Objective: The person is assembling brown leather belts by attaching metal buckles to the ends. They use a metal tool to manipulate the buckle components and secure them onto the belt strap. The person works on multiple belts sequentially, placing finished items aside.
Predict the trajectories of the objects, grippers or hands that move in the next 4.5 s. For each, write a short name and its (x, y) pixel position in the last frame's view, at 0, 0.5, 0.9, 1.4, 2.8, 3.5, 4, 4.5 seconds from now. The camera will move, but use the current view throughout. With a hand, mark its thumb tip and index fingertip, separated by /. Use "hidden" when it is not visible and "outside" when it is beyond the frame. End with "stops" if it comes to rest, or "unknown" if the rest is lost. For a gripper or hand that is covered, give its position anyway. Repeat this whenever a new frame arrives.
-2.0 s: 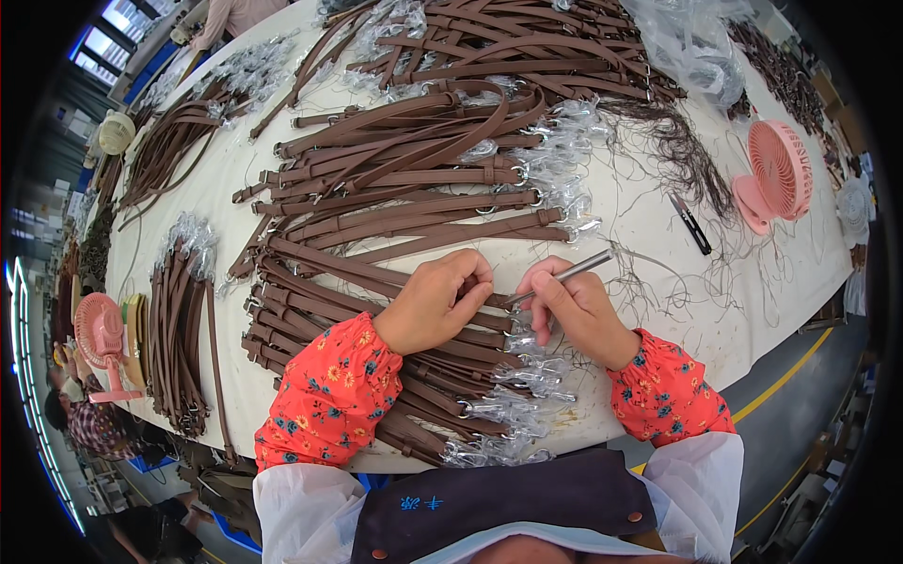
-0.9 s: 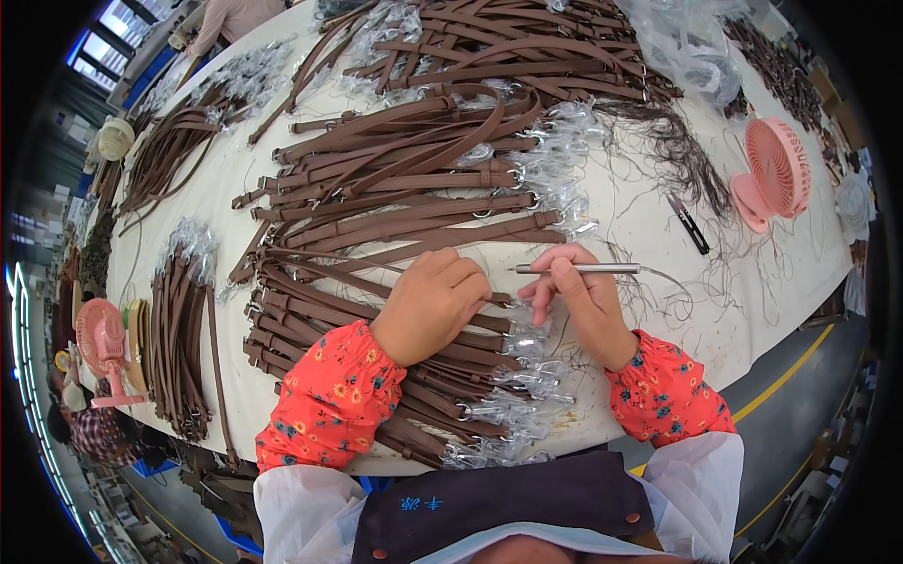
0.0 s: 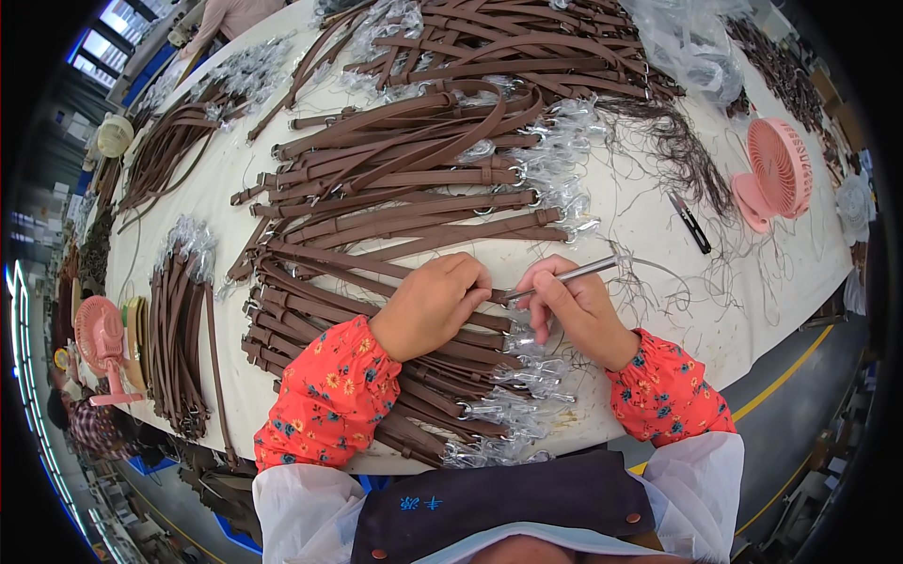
silver corded pen-shaped tool: (564, 276) (561, 277) (561, 277) (563, 274) (573, 269) (597, 269) (618, 286) (604, 278)
brown leather strap with clasp: (430, 231) (430, 231) (430, 231) (430, 231) (416, 254) (431, 261) (445, 262) (442, 259)
left hand: (482, 295)/(479, 287) (485, 293)/(480, 286) (484, 291)/(480, 282) (482, 286)/(477, 278) (492, 301)/(496, 284) (529, 282)/(530, 265) (529, 302)/(529, 280) (531, 292)/(538, 271)
right hand: (541, 275)/(525, 293) (538, 277)/(523, 309) (538, 276)/(521, 300) (541, 271)/(524, 286) (557, 267)/(560, 258) (571, 276)/(568, 246) (605, 286)/(595, 274) (581, 277)/(566, 246)

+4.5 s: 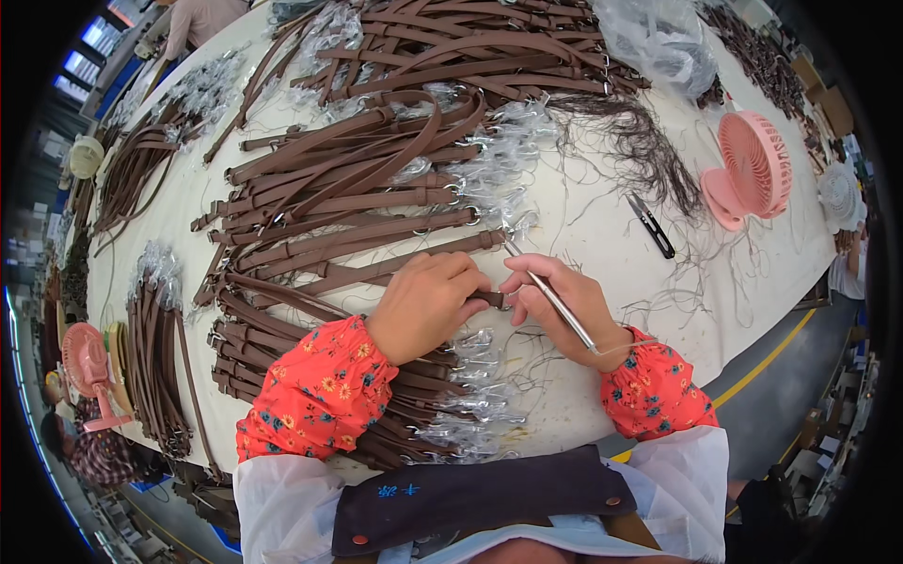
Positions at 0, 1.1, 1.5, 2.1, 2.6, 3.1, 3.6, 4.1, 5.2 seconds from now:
silver corded pen-shaped tool: (550, 295) (562, 279) (557, 282) (556, 283) (554, 285) (555, 285) (565, 276) (560, 279) (554, 286)
left hand: (479, 307)/(485, 286) (475, 306)/(476, 288) (473, 299)/(470, 292) (474, 302)/(468, 299) (474, 301)/(467, 296) (468, 283)/(462, 286) (471, 312)/(470, 298) (473, 310)/(481, 285) (473, 297)/(470, 290)
right hand: (524, 295)/(510, 262) (536, 282)/(519, 286) (531, 282)/(517, 291) (531, 284)/(515, 291) (527, 288)/(512, 300) (528, 288)/(513, 299) (545, 274)/(524, 275) (541, 278)/(520, 284) (527, 289)/(512, 300)

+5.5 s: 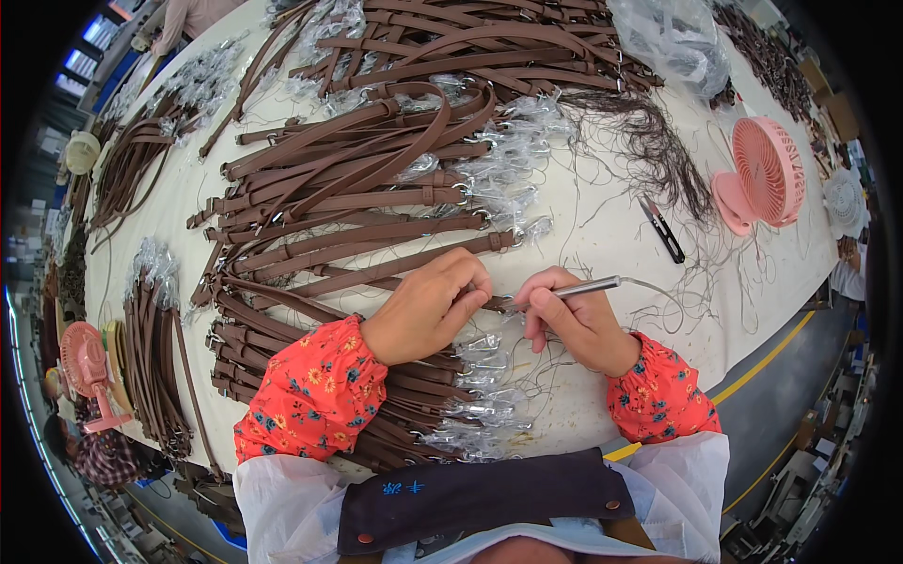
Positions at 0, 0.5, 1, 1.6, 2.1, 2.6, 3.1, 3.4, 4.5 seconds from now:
silver corded pen-shaped tool: (564, 292) (567, 284) (565, 288) (566, 288) (581, 282) (540, 295) (545, 296) (566, 287) (564, 284)
brown leather strap with clasp: (388, 283) (386, 285) (386, 286) (386, 286) (382, 316) hidden hidden hidden hidden
brown leather strap with clasp: (367, 276) (367, 276) (367, 276) (367, 276) (367, 276) (362, 289) stops
left hand: (480, 297)/(478, 291) (476, 305)/(482, 292) (480, 301)/(480, 292) (473, 287)/(475, 278) (487, 330)/(495, 315) (476, 306)/(482, 280) (455, 308)/(457, 280) (474, 306)/(483, 288) (477, 293)/(471, 285)
right hand: (536, 294)/(520, 305) (545, 285)/(526, 292) (539, 290)/(522, 298) (538, 289)/(521, 298) (560, 281)/(538, 268) (521, 304)/(515, 284) (526, 299)/(520, 282) (544, 289)/(532, 265) (539, 287)/(520, 290)

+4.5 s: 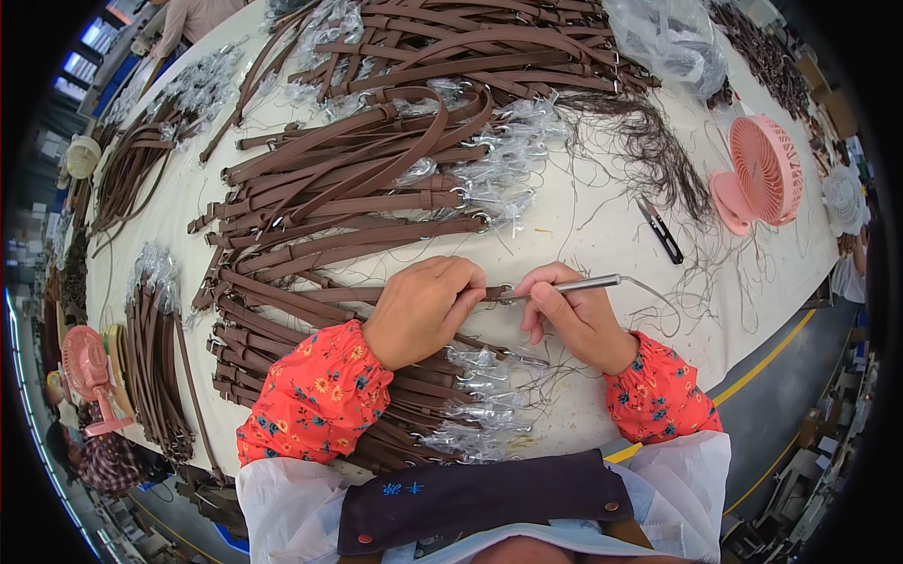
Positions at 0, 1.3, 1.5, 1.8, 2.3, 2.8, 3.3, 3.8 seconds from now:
silver corded pen-shaped tool: (563, 286) (562, 286) (566, 284) (566, 286) (565, 286) (564, 287) (570, 283) (583, 272)
left hand: (476, 296)/(470, 287) (475, 312)/(474, 305) (473, 316)/(471, 305) (472, 304)/(471, 286) (472, 304)/(471, 285) unknown

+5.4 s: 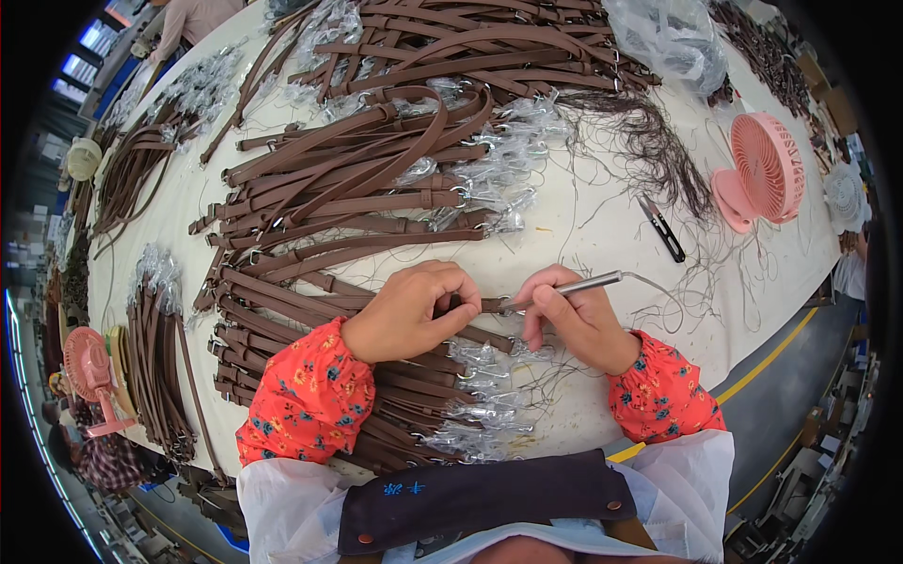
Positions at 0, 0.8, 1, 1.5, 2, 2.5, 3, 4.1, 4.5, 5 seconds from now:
brown leather strap with clasp: (358, 302) (359, 302) (354, 324) hidden hidden hidden hidden hidden hidden hidden
brown leather strap with clasp: (360, 248) (360, 248) (360, 248) (364, 274) (365, 277) (366, 276) (366, 276) (363, 275) (364, 284) (365, 284)
left hand: (472, 312)/(468, 307) (470, 308)/(471, 302) (463, 345)/(477, 331) (470, 321)/(476, 300) (477, 309)/(486, 300) (477, 307)/(481, 301) (476, 310)/(477, 304) (471, 311)/(473, 292) (473, 309)/(467, 299) (477, 304)/(477, 297)
right hand: (537, 292)/(520, 304) (544, 290)/(525, 296) (554, 286)/(532, 283) (558, 288)/(535, 275) (552, 285)/(531, 298) (535, 299)/(518, 311) (535, 301)/(517, 312) (550, 288)/(530, 294) (557, 279)/(534, 282) (553, 283)/(530, 289)

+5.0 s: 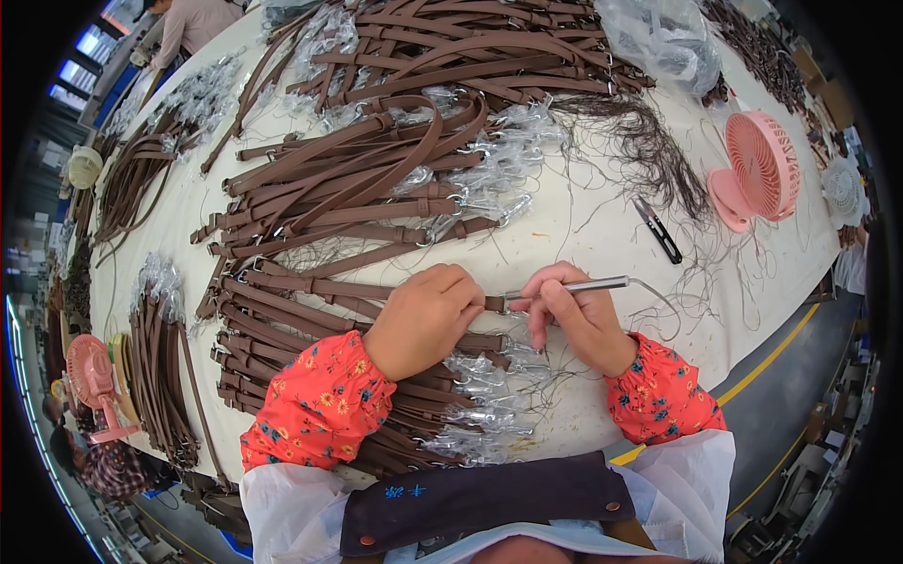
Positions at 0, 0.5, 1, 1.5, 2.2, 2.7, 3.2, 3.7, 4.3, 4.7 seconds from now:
brown leather strap with clasp: (364, 292) (364, 292) (364, 293) (364, 292) (365, 293) (348, 303) (348, 303) hidden hidden hidden
brown leather strap with clasp: (370, 257) (370, 257) (370, 257) (370, 257) (370, 257) (359, 259) (357, 287) (362, 303) stops
left hand: (475, 310)/(475, 303) (475, 311)/(469, 301) (471, 312)/(462, 296) (477, 312)/(470, 303) (470, 312)/(473, 303) (454, 284)/(468, 240) (456, 292)/(464, 273) (487, 322)/(501, 286) (475, 305)/(475, 295) (470, 307)/(467, 300)
right hand: (549, 288)/(526, 294) (535, 298)/(515, 307) (537, 295)/(517, 304) (537, 293)/(519, 301) (539, 293)/(520, 299) (550, 291)/(527, 280) (559, 285)/(539, 268) (557, 282)/(535, 267) (558, 278)/(536, 268) (538, 297)/(517, 300)

